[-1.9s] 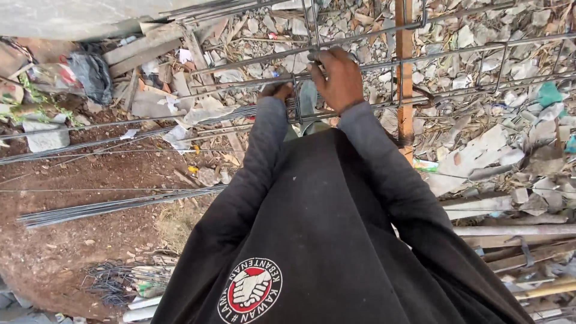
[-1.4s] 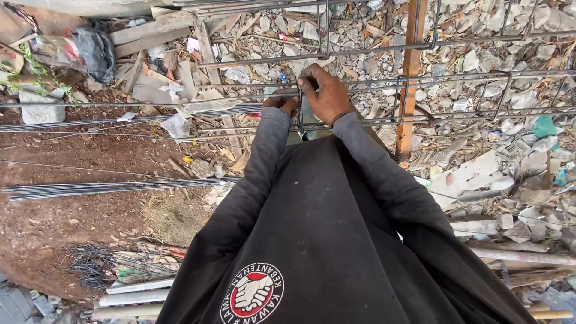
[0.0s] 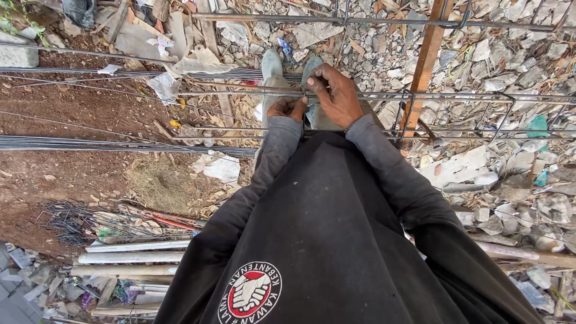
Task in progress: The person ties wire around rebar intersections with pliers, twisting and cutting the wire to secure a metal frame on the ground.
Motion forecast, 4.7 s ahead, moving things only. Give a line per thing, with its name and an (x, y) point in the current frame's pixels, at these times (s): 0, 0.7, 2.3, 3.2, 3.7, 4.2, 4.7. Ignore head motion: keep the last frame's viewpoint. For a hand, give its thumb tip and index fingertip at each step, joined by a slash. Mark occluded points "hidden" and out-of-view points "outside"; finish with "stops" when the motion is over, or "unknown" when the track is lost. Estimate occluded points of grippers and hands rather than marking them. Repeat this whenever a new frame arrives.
metal tying pliers: (425, 129) (425, 129) (425, 129) (425, 129) (425, 129) (425, 129) outside
short piece of tie wire: (304, 94) (309, 99) (306, 88) (320, 77) (332, 63) stops
right hand: (310, 82)/(313, 81) (330, 117)/(317, 108) (312, 91)/(319, 82) (317, 80)/(318, 69) (341, 53)/(342, 44) (464, 109)/(495, 102) outside

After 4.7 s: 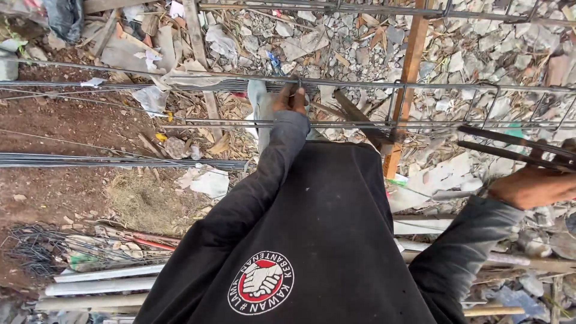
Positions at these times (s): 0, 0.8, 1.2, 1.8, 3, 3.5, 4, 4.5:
metal tying pliers: (527, 149) (330, 154) (312, 93) (307, 69) (314, 77) (334, 78) (341, 66) (347, 78)
short piece of tie wire: (299, 83) (299, 83) (299, 83) (314, 81) (309, 84) (311, 72) (314, 66) hidden
left hand: (301, 90)/(298, 81) (306, 77)/(314, 72) (318, 66)/(329, 66) (328, 59)/(334, 62) (322, 62)/(331, 62) (323, 55)/(330, 58) (317, 58)/(324, 59) (333, 49)/(363, 45)
right hand: (570, 167)/(572, 156) (371, 139)/(366, 117) (384, 59)/(355, 51) (369, 28)/(347, 33) (379, 26)/(359, 23) (399, 49)/(389, 16) (396, 37)/(411, 9) (406, 73)/(387, 20)

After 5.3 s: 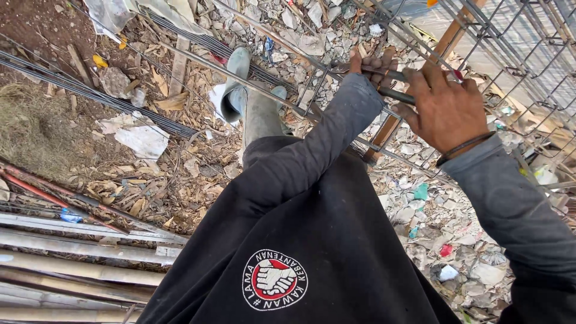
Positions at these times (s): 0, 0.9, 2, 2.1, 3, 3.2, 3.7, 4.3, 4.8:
metal tying pliers: (387, 81) (421, 129) (459, 80) stops
rectangular rebar stirrup: hidden hidden (449, 168) (449, 168) (449, 168) (408, 70) (352, 67) (412, 128) (403, 128)
short piece of tie wire: hidden hidden (345, 170) (351, 163) (359, 187) (355, 211) (363, 186) (344, 178) (311, 169)
left hand: (352, 52)/(369, 64) (415, 134)/(407, 117) (334, 160)/(341, 171) (328, 167)/(332, 178) (366, 88)/(356, 70) (354, 47)/(334, 46) (305, 74)/(292, 65) (345, 104)/(324, 99) (337, 120)/(323, 113)
right hand: (397, 108)/(411, 74) (391, 146)/(386, 137) (383, 157)/(361, 148) (389, 152)/(366, 155) (368, 190)/(354, 187) (361, 213)/(349, 209) (365, 189)/(359, 184) (345, 179)/(345, 174) (310, 170)/(307, 167)

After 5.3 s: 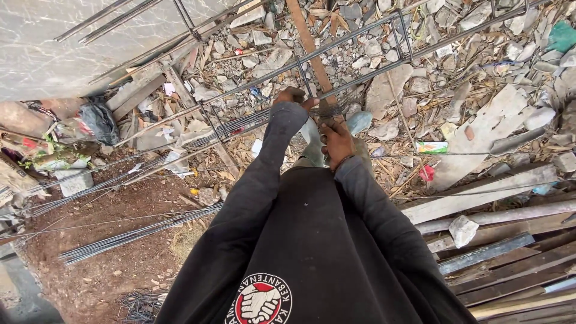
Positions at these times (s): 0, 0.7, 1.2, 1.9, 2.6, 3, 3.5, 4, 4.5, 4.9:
short piece of tie wire: (322, 124) (312, 113) (313, 107) (314, 113) (314, 109) (320, 104) (315, 101) (315, 108) (325, 105) (319, 95)
left hand: (317, 103)/(300, 96) (314, 103)/(308, 106) (310, 98)/(309, 104) (309, 104)/(306, 118) (313, 99)/(309, 106) (316, 97)/(314, 101) (314, 93)/(309, 100) (314, 96)/(306, 108) (313, 120)/(321, 117) (318, 99)/(334, 98)
right hand: (322, 128)/(321, 126) (317, 118)/(315, 114) (320, 110)/(324, 105) (327, 118)/(326, 117) (322, 108)/(323, 104) (331, 98)/(331, 90) (326, 109)/(327, 97) (314, 118)/(324, 112) (338, 84)/(340, 86) unknown

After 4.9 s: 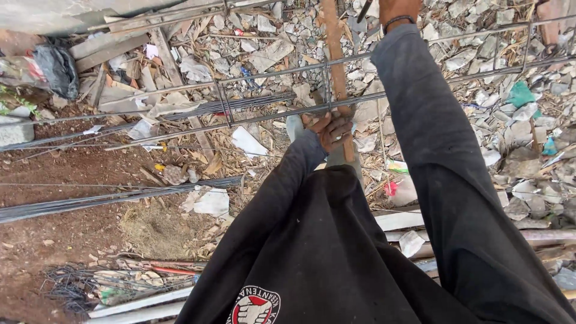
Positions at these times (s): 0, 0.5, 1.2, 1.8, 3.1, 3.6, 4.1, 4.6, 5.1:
metal tying pliers: hidden hidden (350, 142) (341, 140) (370, 132) (358, 159) (356, 156) (347, 174) (356, 177)
left hand: (327, 115)/(341, 115) (333, 111)/(329, 112) (328, 127)/(329, 119) (330, 128)/(329, 120) (362, 114)/(363, 114) (356, 108)/(364, 122) (359, 120)/(364, 130) (345, 137)/(350, 146) (340, 142)/(341, 155)

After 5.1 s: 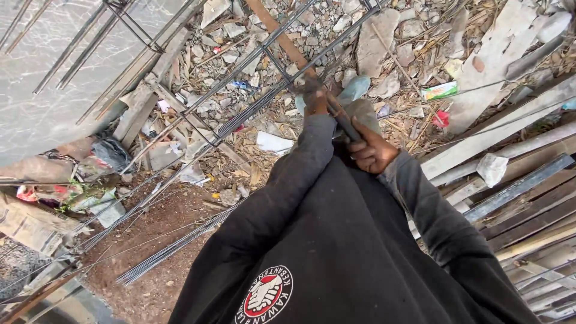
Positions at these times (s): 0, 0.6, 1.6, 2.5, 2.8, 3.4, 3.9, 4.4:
metal tying pliers: (340, 115) (395, 91) outside stops
left hand: (323, 93)/(333, 106) (382, 103)/(384, 72) (273, 67)/(280, 73) (281, 41)/(282, 43) (282, 37)/(282, 39) (282, 37)/(282, 40) (294, 49)/(290, 44) (284, 35)/(284, 28)
right hand: (351, 128)/(343, 137) (362, 121)/(379, 100) outside (264, 9)/(265, 7) (273, 9)/(273, 6) (293, 39)/(288, 32) (293, 32)/(284, 16) (293, 13)/(289, 13)

